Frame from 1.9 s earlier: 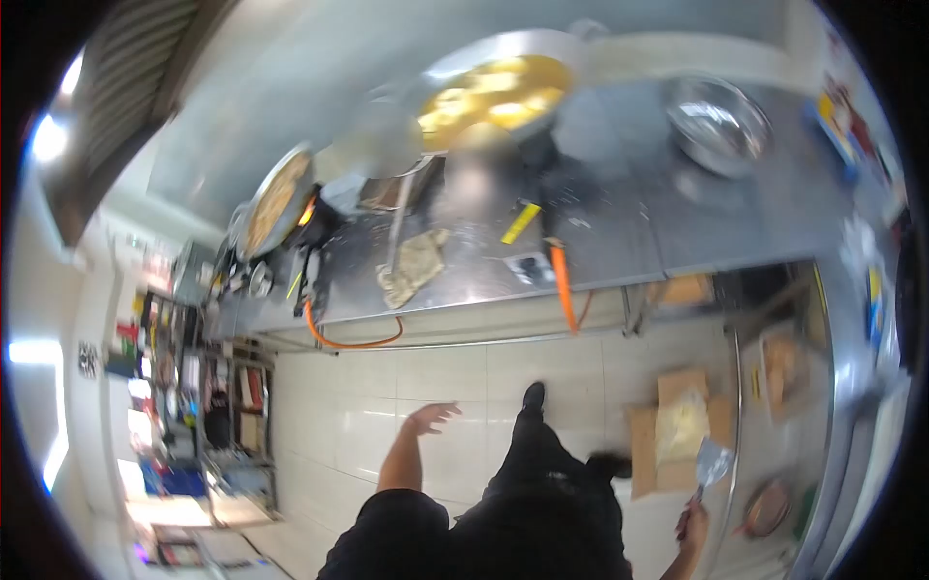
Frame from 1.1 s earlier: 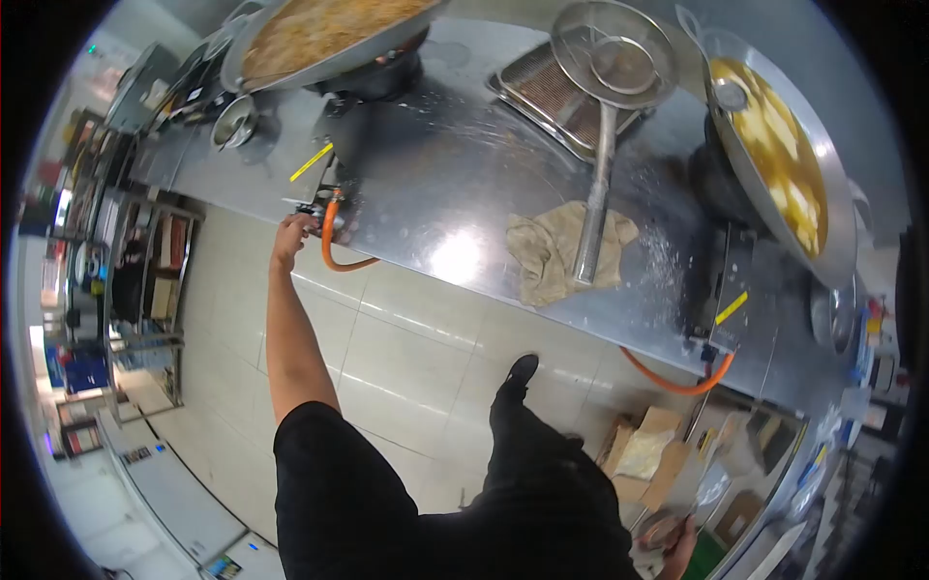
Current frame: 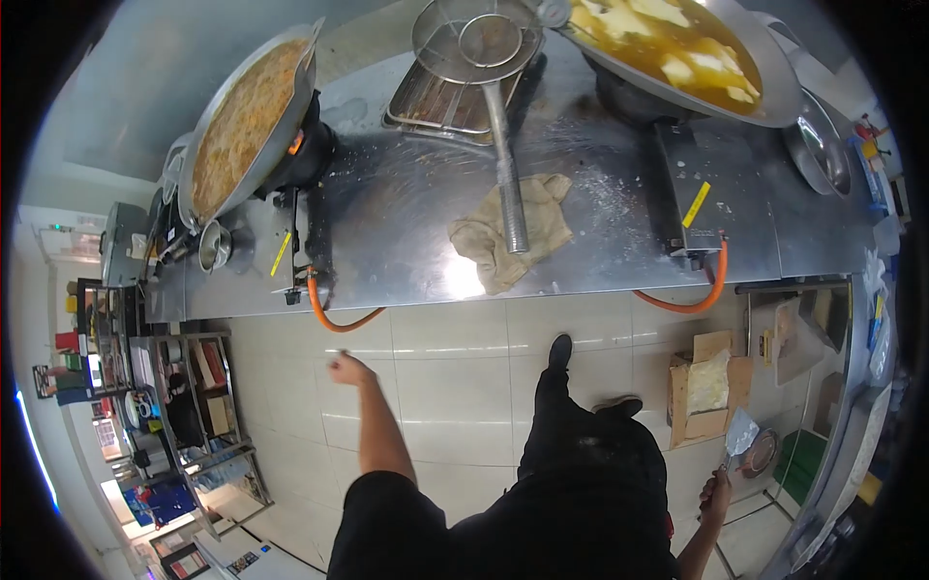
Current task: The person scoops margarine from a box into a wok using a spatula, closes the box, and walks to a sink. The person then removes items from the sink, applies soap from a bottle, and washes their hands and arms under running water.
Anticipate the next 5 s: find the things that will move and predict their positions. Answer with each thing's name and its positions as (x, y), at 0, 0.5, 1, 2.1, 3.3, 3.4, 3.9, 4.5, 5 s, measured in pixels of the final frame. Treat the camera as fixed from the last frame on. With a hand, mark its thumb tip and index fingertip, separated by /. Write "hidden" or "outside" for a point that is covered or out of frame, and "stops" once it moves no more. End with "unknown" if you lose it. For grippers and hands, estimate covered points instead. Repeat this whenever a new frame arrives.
metal spatula with dark handle: (739, 436) (758, 466) (757, 482) (713, 394) (731, 384) (730, 383) (727, 381) (717, 386) (712, 380)
left hand: (342, 351)/(343, 359) (577, 387)/(579, 381) (651, 408)/(651, 399) (731, 360)/(729, 358) (735, 352)/(733, 357) (732, 352)/(732, 357) (731, 355)/(735, 358) (733, 354)/(736, 356) (726, 347)/(729, 349)
right hand: (724, 466)/(716, 473) (735, 491)/(733, 495) (744, 503)/(738, 506) (707, 406)/(703, 410) (731, 383)/(726, 381) (731, 382)/(726, 379) (733, 377)/(730, 376) (726, 375)/(724, 379) (713, 380)/(706, 386)

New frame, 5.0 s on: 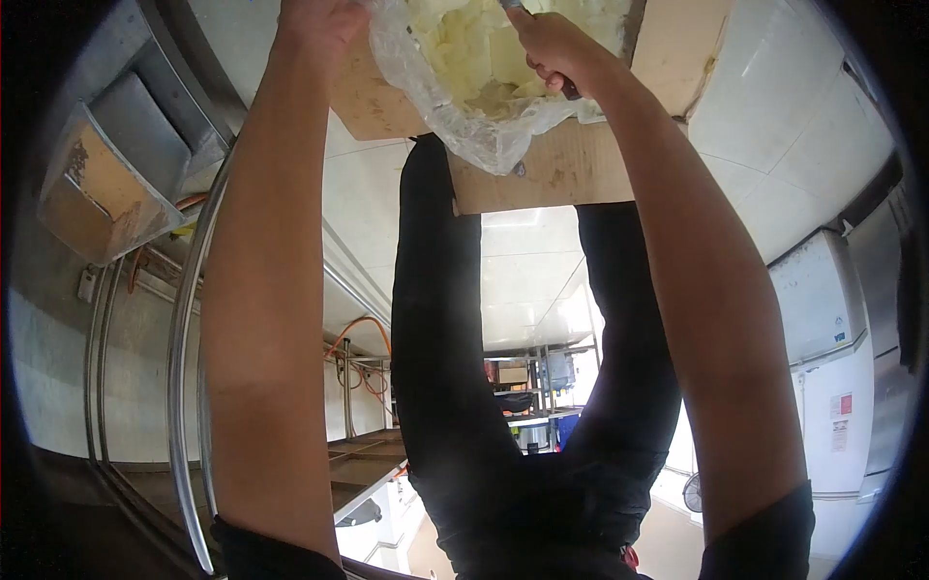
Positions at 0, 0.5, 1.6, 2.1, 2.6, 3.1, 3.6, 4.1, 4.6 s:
metal spatula with dark handle: (512, 7) (526, 56) (503, 54) (580, 66) (580, 45) (565, 40) (577, 49) (544, 75) (732, 293)
clear plastic liner bag of margarine: (476, 72) (492, 87) (485, 85) (496, 84) (497, 83) (496, 81) (493, 80) (487, 97) (500, 40)
scoop of margarine: hidden hidden hidden (526, 58) (537, 42) (523, 39) (528, 44) (476, 65) (614, 122)
left hand: outside outside outside outside outside outside outside outside (214, 254)/(189, 234)
right hand: (514, 4)/(529, 54) (555, 97)/(566, 142) (520, 85)/(533, 84) (628, 85)/(631, 74) (579, 67)/(602, 86) (558, 51)/(580, 61) (576, 60)/(592, 59) (545, 88)/(558, 91) (736, 342)/(718, 297)

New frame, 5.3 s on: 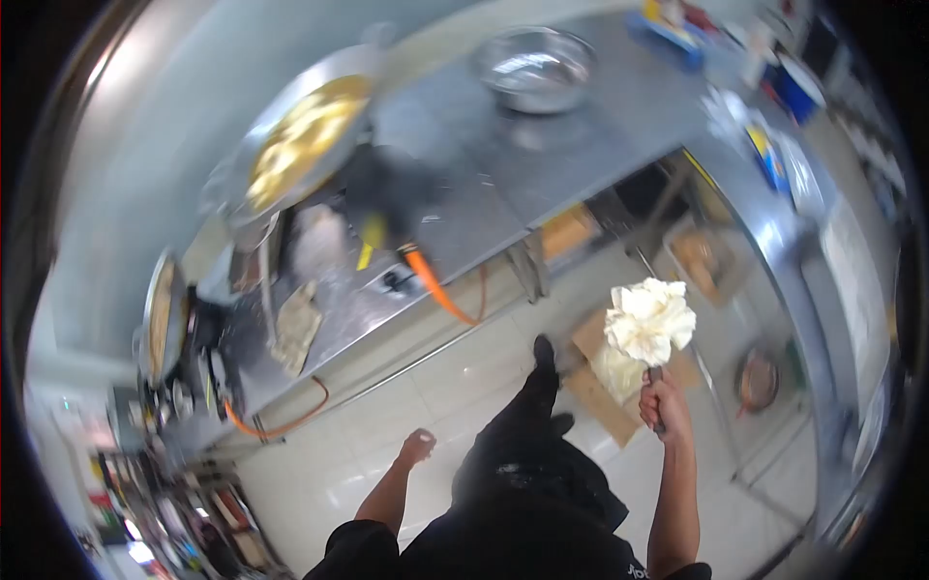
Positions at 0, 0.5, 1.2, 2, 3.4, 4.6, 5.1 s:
metal spatula with dark handle: (653, 371) (306, 219) (316, 152) (281, 186) (250, 102) (693, 426) (661, 381)
scoop of margarine: (649, 319) (65, 426) (146, 247) (139, 296) (139, 296) hidden hidden
left hand: (434, 440)/(431, 439) (409, 472)/(410, 471) (358, 447)/(360, 446) (371, 457)/(374, 456) (367, 459)/(370, 458) (510, 382)/(511, 380) (611, 377)/(608, 375)
right hand: (649, 390)/(646, 381) (315, 233)/(315, 230) (323, 165)/(332, 169) (318, 209)/(320, 202) (297, 183)/(296, 177) (683, 463)/(678, 466) (666, 403)/(663, 407)

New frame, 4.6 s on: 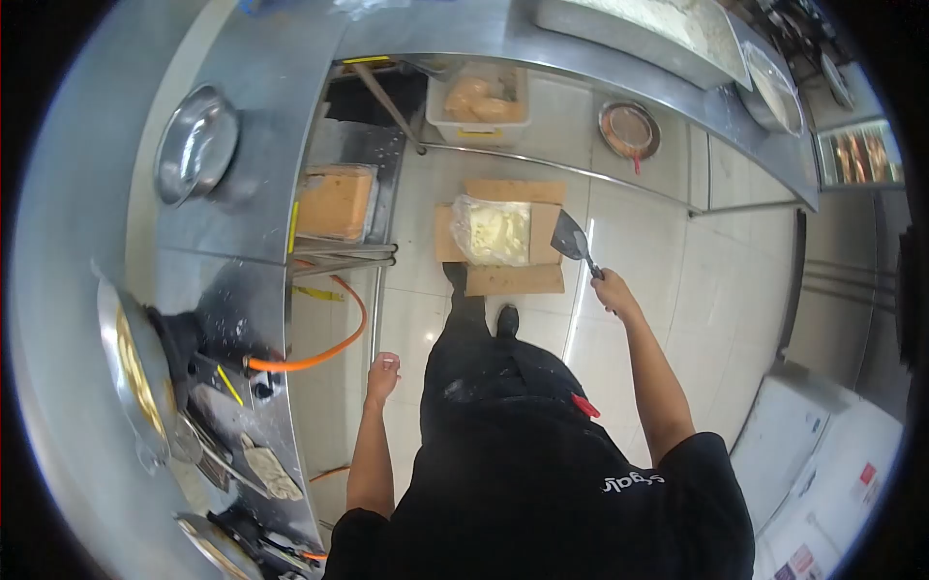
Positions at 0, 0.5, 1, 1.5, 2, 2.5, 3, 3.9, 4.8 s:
metal spatula with dark handle: (572, 241) (526, 223) (505, 232) (509, 245) (507, 245) (501, 235) (499, 236) (494, 242) (503, 218)
scoop of margarine: hidden hidden hidden hidden hidden hidden hidden (482, 237) (489, 217)
left hand: (397, 361)/(397, 359) (479, 265)/(477, 265) (501, 267)/(500, 267) (500, 266)/(491, 265) (500, 272)/(493, 270) (498, 267)/(496, 266) (502, 269)/(497, 266) (455, 230)/(455, 232) (450, 225)/(450, 222)
right hand: (595, 278)/(597, 282) (545, 235)/(549, 240) (511, 243)/(513, 248) (509, 255)/(513, 254) (502, 252)/(509, 258) (498, 250)/(501, 253) (505, 256)/(507, 257) (495, 244)/(501, 248) (500, 221)/(507, 226)

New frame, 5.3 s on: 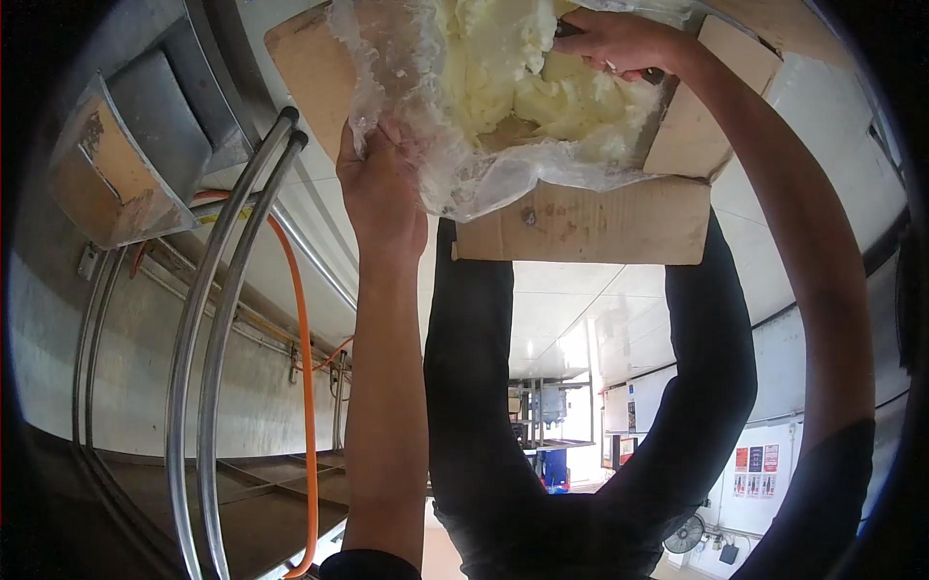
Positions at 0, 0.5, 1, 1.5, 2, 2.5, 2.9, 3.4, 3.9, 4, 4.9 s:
metal spatula with dark handle: (566, 29) (609, 92) hidden outside outside outside outside outside outside stops
clear plastic liner bag of margarine: (486, 101) (489, 110) (515, 109) stops
scoop of margarine: (505, 36) (530, 95) outside outside outside outside outside outside outside stops
left hand: (384, 118)/(386, 103) (384, 187)/(378, 169) (451, 468)/(438, 458) (502, 493)/(498, 484) (452, 488)/(454, 480) (461, 486)/(463, 479) (456, 484)/(457, 476) (452, 476)/(455, 467) (452, 478)/(456, 470) (449, 478)/(453, 471) outside
right hand: (560, 45)/(559, 37) (607, 113)/(612, 114) outside outside outside outside outside outside outside stops

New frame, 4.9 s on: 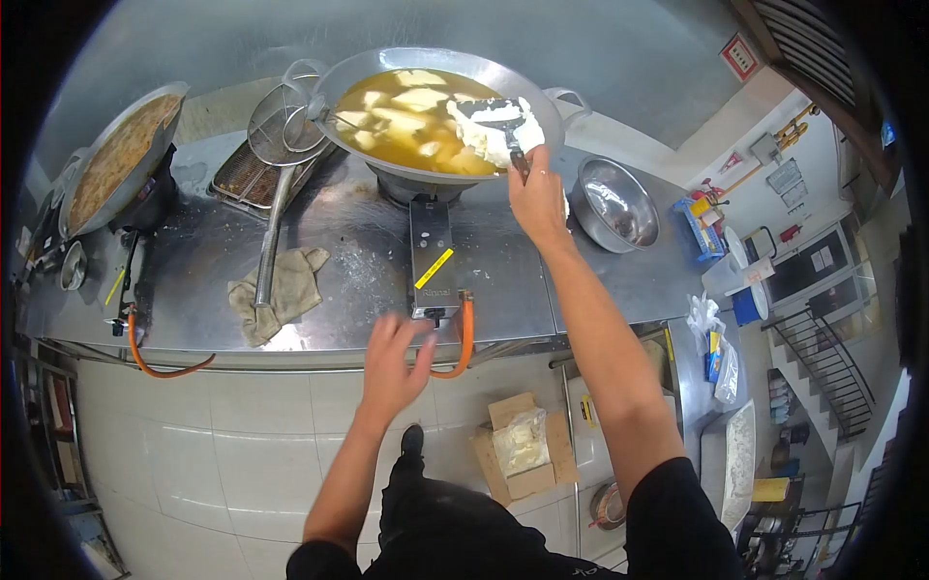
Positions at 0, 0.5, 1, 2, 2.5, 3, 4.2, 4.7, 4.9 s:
metal spatula with dark handle: (499, 119) (484, 122) (502, 119) (529, 172) (542, 192) (542, 144) (606, 286) (640, 407) (638, 446)
scoop of margarine: (493, 138) (489, 133) (477, 132) (485, 159) stops
left hand: (431, 340)/(427, 326) (475, 173)/(492, 148) (478, 174)/(481, 160) (377, 273)/(381, 242) (354, 383)/(352, 366) (366, 397)/(364, 381) (422, 387)/(425, 371) (507, 317)/(515, 308) (502, 314)/(505, 307)
right hand: (516, 168)/(531, 162) (510, 173)/(526, 164) (515, 164)/(532, 161) (550, 230)/(553, 221) (573, 253)/(574, 243) (585, 189)/(586, 172) (645, 329)/(647, 324) (651, 445)/(663, 427) (639, 478)/(653, 464)

